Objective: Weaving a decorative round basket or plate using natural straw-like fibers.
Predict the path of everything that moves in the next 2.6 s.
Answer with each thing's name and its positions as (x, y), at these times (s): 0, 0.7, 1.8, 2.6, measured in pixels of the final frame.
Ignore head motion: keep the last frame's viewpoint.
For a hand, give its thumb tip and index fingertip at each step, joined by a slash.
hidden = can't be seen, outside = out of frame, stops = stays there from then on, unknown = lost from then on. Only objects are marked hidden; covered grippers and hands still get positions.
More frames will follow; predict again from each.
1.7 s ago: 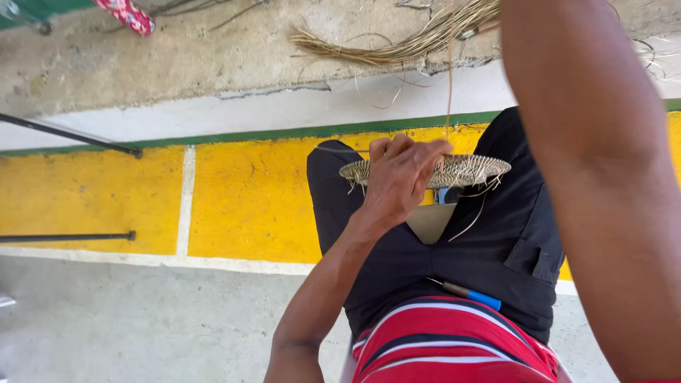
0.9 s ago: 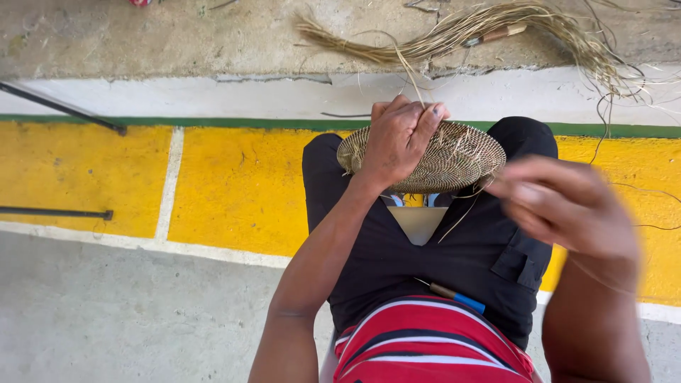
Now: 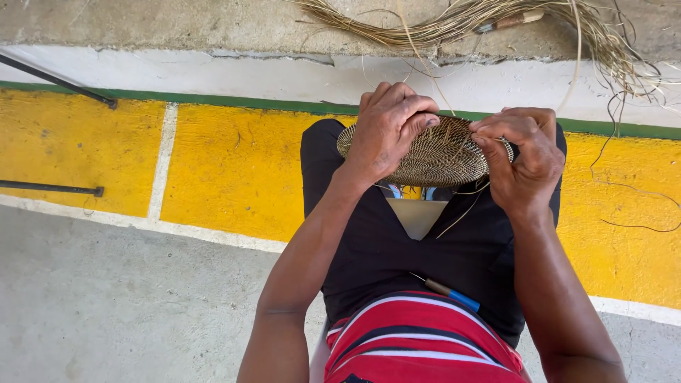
single straw weaving strand: (426, 66) (500, 83) (407, 167) (435, 114)
right hand: (469, 133)/(481, 132) (457, 135)/(471, 133) (450, 125)/(463, 123) (453, 130)/(463, 122)

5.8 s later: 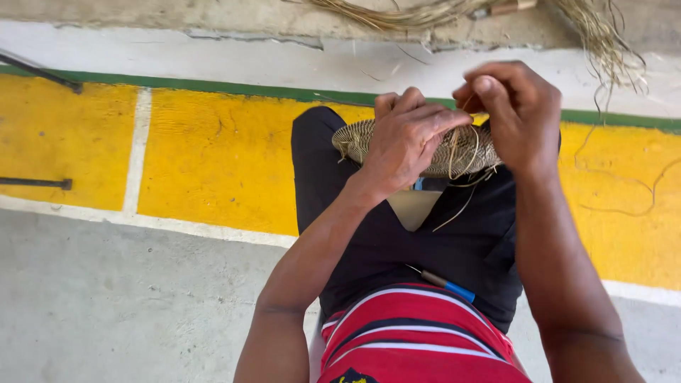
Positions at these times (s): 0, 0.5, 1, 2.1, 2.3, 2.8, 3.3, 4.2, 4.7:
round woven straw plate: (418, 149) (426, 152) (422, 145) (421, 145) (417, 142) (418, 145) (413, 148) (415, 174) (408, 170)
single straw weaving strand: (460, 144) hidden hidden (421, 82) (537, 148) (509, 61) (460, 157) (441, 232) (449, 231)
left hand: (450, 135)/(472, 119) (448, 139)/(468, 125) (441, 116)/(464, 101) (449, 110)/(455, 104) (446, 102)/(451, 102) (429, 124)/(421, 110) (431, 124)/(426, 114) (423, 214)/(394, 207) (418, 181)/(380, 165)

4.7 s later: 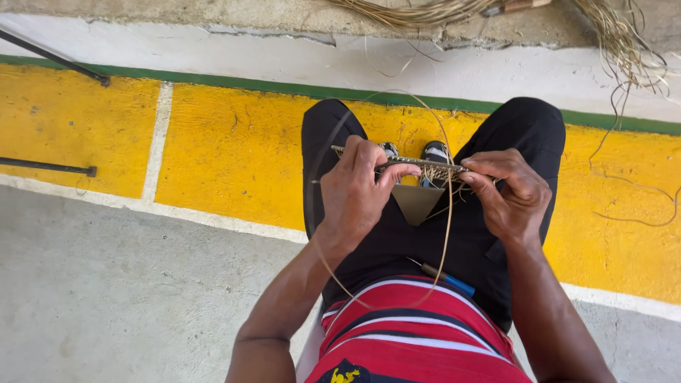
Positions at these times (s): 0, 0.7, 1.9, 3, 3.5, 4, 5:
round woven straw plate: (410, 162) (416, 142) (419, 143) (418, 138) (431, 136) (427, 136) (419, 134)
single straw weaving strand: (448, 223) (461, 190) (450, 171) (463, 150) (493, 57) (483, 58) (460, 59)
left hand: (419, 172)/(382, 155) (442, 118)/(445, 112) (438, 126)/(471, 113) (442, 122)/(474, 107) (449, 124)/(478, 111) (443, 110)/(464, 99) (455, 97)/(448, 99)
right hand: (460, 178)/(470, 172) (469, 81)/(465, 83) outside (493, 36)/(465, 46) outside unknown

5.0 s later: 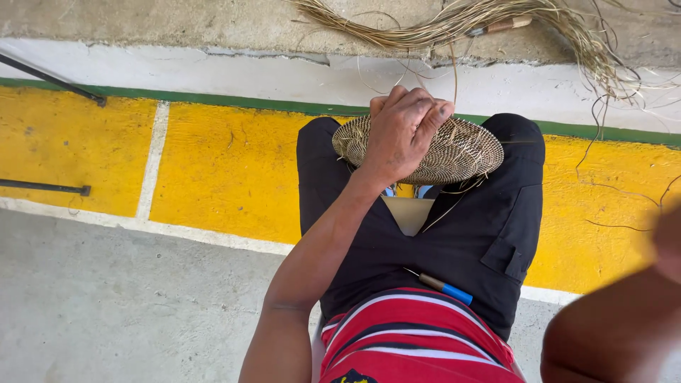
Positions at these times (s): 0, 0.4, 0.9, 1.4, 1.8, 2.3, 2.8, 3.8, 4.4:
single straw weaving strand: (455, 80) (440, 94) (474, 111) (473, 134) (478, 82) (458, 208) (451, 208) (466, 202) (463, 146)
left hand: (451, 114)/(444, 117) (433, 121)/(438, 113) (435, 118)/(436, 112) (435, 118)/(436, 113) (435, 117)/(438, 111) (435, 123)/(440, 120) (434, 133)/(466, 125) (436, 138)/(466, 125) (439, 138)/(466, 128)
right hand: (599, 181)/(584, 155) (464, 134)/(477, 132) (449, 127)/(459, 123) (452, 126)/(460, 121) (449, 131)/(455, 123) (463, 74)/(467, 76) (472, 110)/(462, 111) (474, 91)/(475, 95) (489, 27)/(476, 46)

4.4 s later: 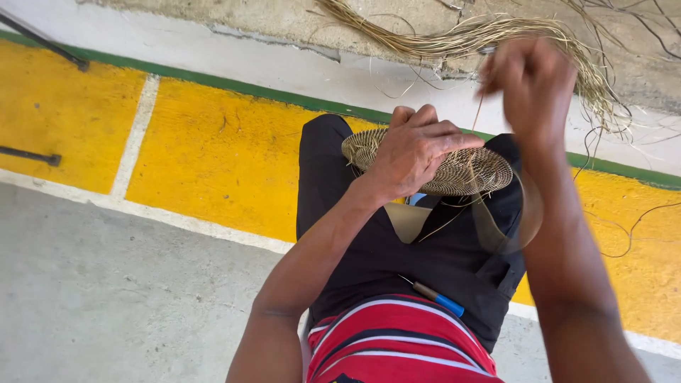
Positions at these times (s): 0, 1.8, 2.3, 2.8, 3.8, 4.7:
round woven straw plate: (428, 162) (439, 162) (441, 159) (436, 164) (426, 163) (434, 169)
single straw weaving strand: (473, 160) (486, 103) (458, 106) (466, 73) (456, 100) (454, 190)
left hand: (455, 149)/(483, 143) (466, 129)/(466, 119) (469, 127)/(467, 123) (458, 129)/(457, 126) (450, 134)/(448, 130) (456, 143)/(454, 139)
right hand: (515, 46)/(499, 63) (607, 50)/(606, 39) (493, 168)/(474, 163) (553, 175)/(551, 170) (460, 147)/(467, 140) (469, 119)/(463, 110)

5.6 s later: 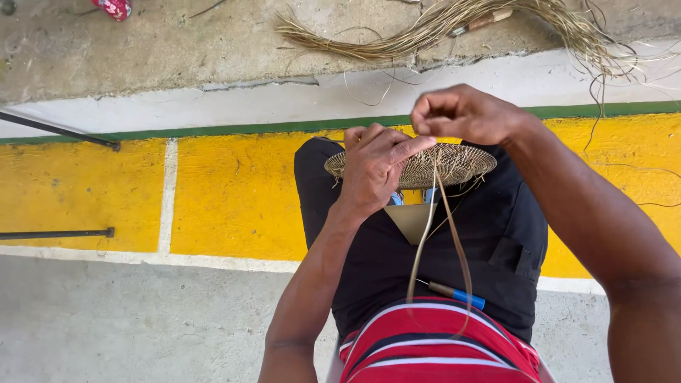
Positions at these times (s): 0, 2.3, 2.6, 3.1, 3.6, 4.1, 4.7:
round woven straw plate: (411, 166) (404, 158) (408, 157) (404, 157) (401, 160) (394, 164) (400, 164)
single straw weaving strand: (449, 218) hidden (411, 85) (483, 99) (389, 93) (378, 100) (407, 86)
left hand: (413, 153)/(434, 139) (420, 126)/(419, 113) (416, 127)/(421, 115) (418, 120)/(422, 118) (407, 111)/(413, 117) (405, 124)/(408, 127) (410, 137)/(409, 128)

